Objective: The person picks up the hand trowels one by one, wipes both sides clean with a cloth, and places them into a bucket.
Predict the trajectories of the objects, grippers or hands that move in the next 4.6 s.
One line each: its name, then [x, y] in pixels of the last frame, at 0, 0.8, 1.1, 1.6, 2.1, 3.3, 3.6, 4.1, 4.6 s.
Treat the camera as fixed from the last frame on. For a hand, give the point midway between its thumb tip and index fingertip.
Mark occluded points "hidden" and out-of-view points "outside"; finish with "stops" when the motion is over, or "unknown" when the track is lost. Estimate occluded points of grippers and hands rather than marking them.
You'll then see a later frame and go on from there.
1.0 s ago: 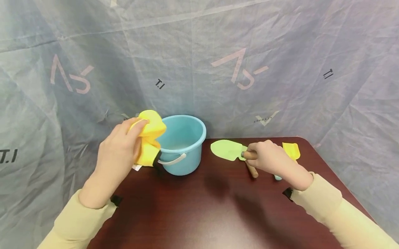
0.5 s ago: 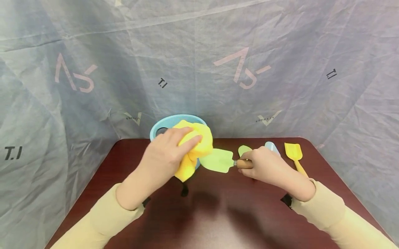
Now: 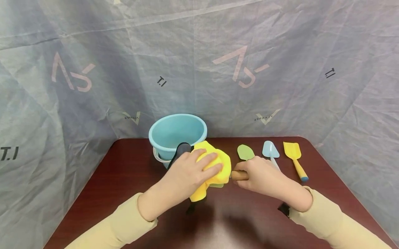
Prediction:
yellow and dark gray cloth: [208, 169] [204, 176] [201, 176] [191, 180] [184, 183] [165, 166] [185, 166] [206, 170] [208, 176]
large light green trowel with wooden handle: [228, 177] [229, 181] [227, 182] [229, 186] [235, 188] [237, 182] [234, 179] [231, 179] [235, 179]
left hand: [215, 169] [213, 182] [209, 183] [201, 187] [191, 189] [166, 162] [187, 162] [211, 170] [217, 180]
right hand: [241, 180] [238, 186] [243, 186] [246, 190] [251, 193] [255, 189] [250, 187] [242, 184] [240, 184]

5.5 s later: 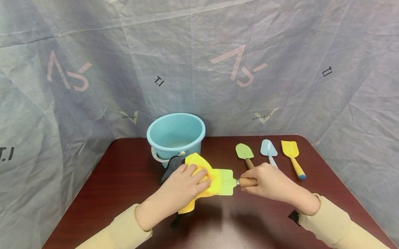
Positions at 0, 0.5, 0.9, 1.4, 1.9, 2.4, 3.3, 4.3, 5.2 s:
yellow and dark gray cloth: [196, 180] [184, 180] [174, 181] [164, 171] [188, 161] [207, 170] [205, 181] [189, 177] [172, 183]
left hand: [203, 183] [188, 182] [176, 183] [164, 170] [193, 161] [213, 172] [216, 187] [195, 182] [175, 186]
right hand: [243, 187] [248, 188] [250, 189] [249, 188] [246, 187] [240, 187] [241, 189] [247, 187] [252, 188]

